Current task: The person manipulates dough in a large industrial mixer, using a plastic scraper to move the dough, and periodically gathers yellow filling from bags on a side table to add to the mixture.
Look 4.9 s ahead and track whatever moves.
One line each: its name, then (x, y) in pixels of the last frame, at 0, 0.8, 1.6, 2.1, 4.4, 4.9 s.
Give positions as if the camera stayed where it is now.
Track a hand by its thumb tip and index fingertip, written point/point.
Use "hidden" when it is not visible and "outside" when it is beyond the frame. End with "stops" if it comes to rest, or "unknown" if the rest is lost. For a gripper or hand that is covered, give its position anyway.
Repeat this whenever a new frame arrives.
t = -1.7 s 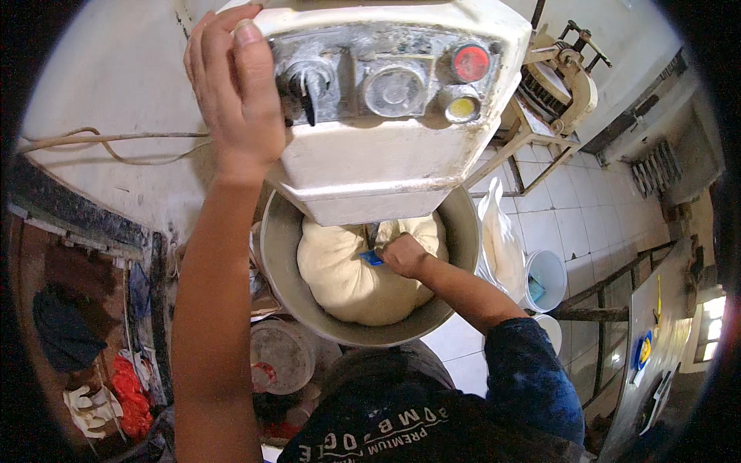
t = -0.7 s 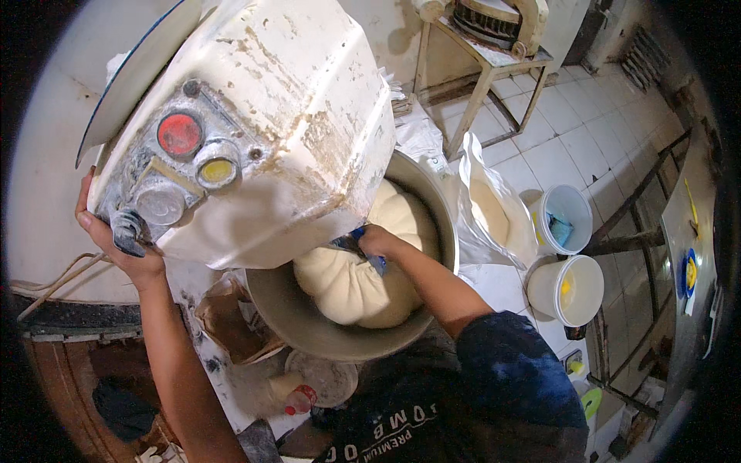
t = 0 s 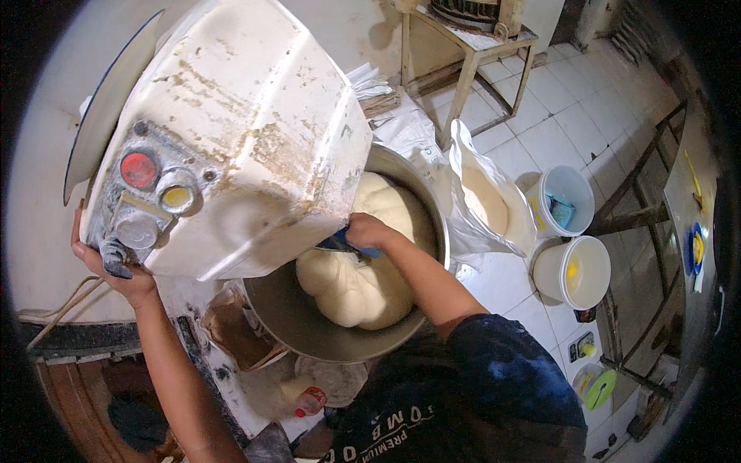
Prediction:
blue plastic dough scraper: (347, 242) (340, 243) (358, 299) (378, 270) (689, 241) (686, 251)
large mass of dough: (362, 264) (359, 261) (351, 277) (353, 277) (353, 266) (353, 266)
left hand: (76, 251)/(83, 207) (77, 252)/(83, 208) (93, 227)/(89, 203) (88, 230)/(86, 202) unknown
right hand: (347, 234)/(345, 231) (341, 244)/(347, 246) (360, 300)/(363, 287) (395, 280)/(400, 276) (680, 263)/(688, 255) (629, 256)/(628, 247)

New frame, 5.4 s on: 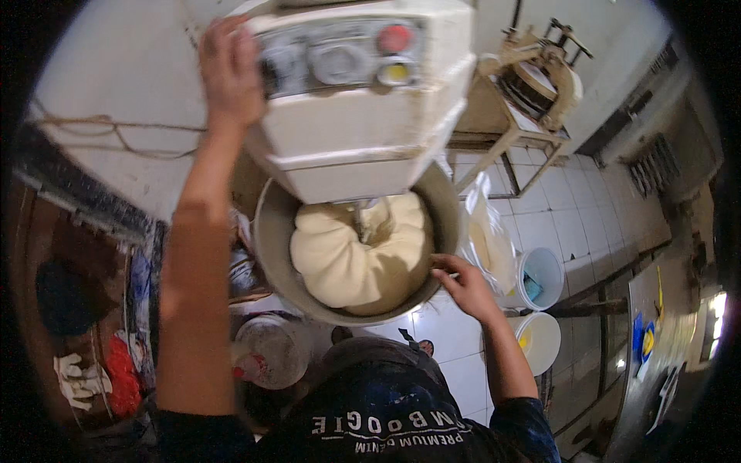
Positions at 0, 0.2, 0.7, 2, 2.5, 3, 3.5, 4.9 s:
left hand: (254, 35)/(251, 17) (263, 27)/(256, 12) (254, 28)/(251, 19) (250, 32)/(250, 16) (246, 34)/(253, 16) (236, 33)/(246, 14) (239, 29)/(252, 15) (250, 32)/(256, 12)
right hand: (440, 276)/(440, 262) (364, 283)/(365, 262) (362, 288)/(377, 263) (400, 271)/(403, 265) (363, 275)/(369, 270) (349, 244)/(348, 241) (352, 263)/(358, 266) (397, 281)/(397, 270)

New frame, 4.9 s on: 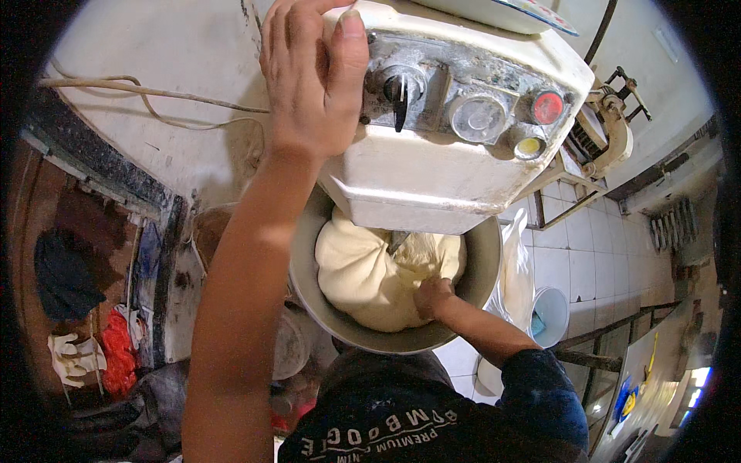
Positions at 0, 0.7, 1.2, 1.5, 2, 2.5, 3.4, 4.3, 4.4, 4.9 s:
left hand: (346, 22)/outside (345, 17)/(344, 2) (334, 25)/(344, 5) (338, 24)/(339, 4) (338, 22)/(338, 1) (339, 20)/outside (316, 200)/(309, 174) (301, 344)/(299, 338) (301, 345)/(299, 340) (274, 322)/(285, 317)
right hand: (419, 307)/(421, 295) (413, 296)/(419, 293) (366, 301)/(376, 288) (394, 302)/(393, 302) (369, 299)/(379, 293) (404, 304)/(404, 300) (402, 299)/(407, 288) (385, 296)/(388, 293) (398, 303)/(402, 301) (387, 299)/(393, 293)

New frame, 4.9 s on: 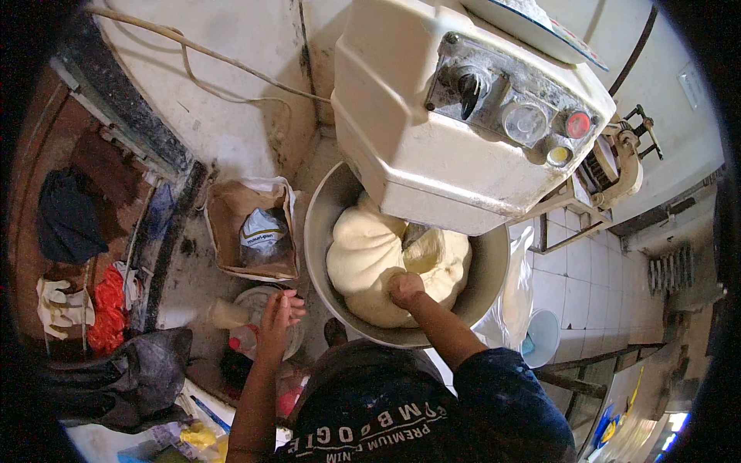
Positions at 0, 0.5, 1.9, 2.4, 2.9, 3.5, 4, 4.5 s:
left hand: (282, 299)/(293, 296) (273, 319)/(280, 317) (293, 318)/(296, 314) (290, 323)/(293, 319) (291, 322)/(297, 319) (286, 321)/(291, 318) (282, 329)/(284, 323) (276, 323)/(280, 320)
right hand: (391, 295)/(397, 290) (394, 298)/(399, 295) (370, 303)/(379, 293) (412, 313)/(421, 302) (405, 295)/(414, 290) (365, 266)/(386, 252) (377, 298)/(377, 284) (385, 296)/(396, 275)

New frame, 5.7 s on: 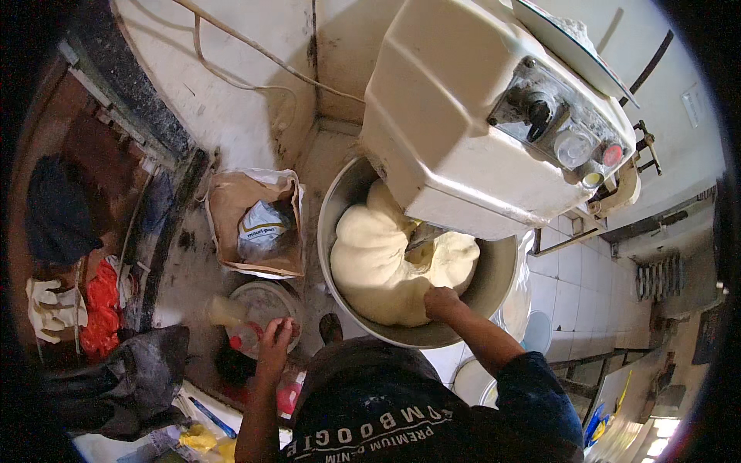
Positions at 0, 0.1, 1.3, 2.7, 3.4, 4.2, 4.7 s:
large mass of dough: (397, 262) (396, 261) (396, 264) (420, 244) (423, 260) stops
small piece of dough: hidden hidden hidden hidden (342, 387) (364, 454) outside
left hand: (290, 326)/(292, 322) (290, 325)/(293, 322) (291, 316)/(296, 315) (357, 373)/(357, 362) (350, 409)/(320, 373) (371, 462)/(358, 448) outside
right hand: (423, 304)/(426, 296) (418, 300)/(421, 289) (375, 264)/(387, 263) (471, 253)/(472, 245) (365, 402)/(358, 372) (400, 400)/(381, 375) outside/(382, 460)

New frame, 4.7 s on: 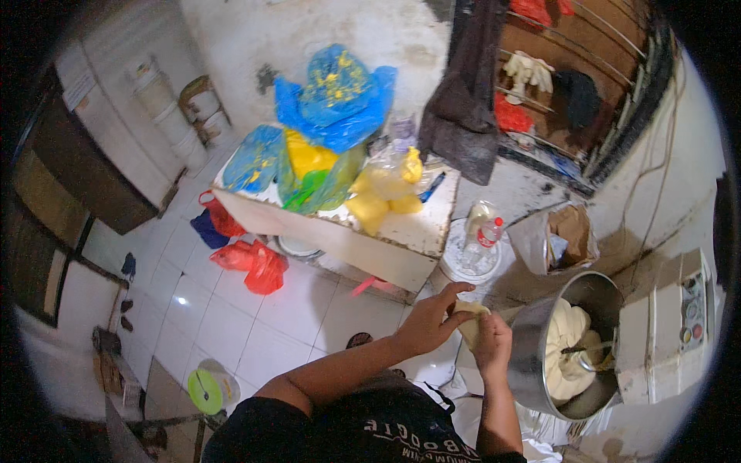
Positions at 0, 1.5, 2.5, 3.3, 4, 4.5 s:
small piece of dough: (470, 322) (287, 283) (291, 287) (298, 272) (300, 281) (359, 288)
left hand: (468, 316)/(469, 285) (279, 271)/(293, 273) (287, 285)/(287, 261) (277, 263)/(294, 260) (290, 266)/(294, 256) (346, 282)/(362, 281)
right hand: (484, 312)/(474, 320) (305, 259)/(314, 248) (300, 288)/(304, 285) (327, 271)/(327, 271) (301, 279)/(306, 273) (376, 276)/(371, 275)

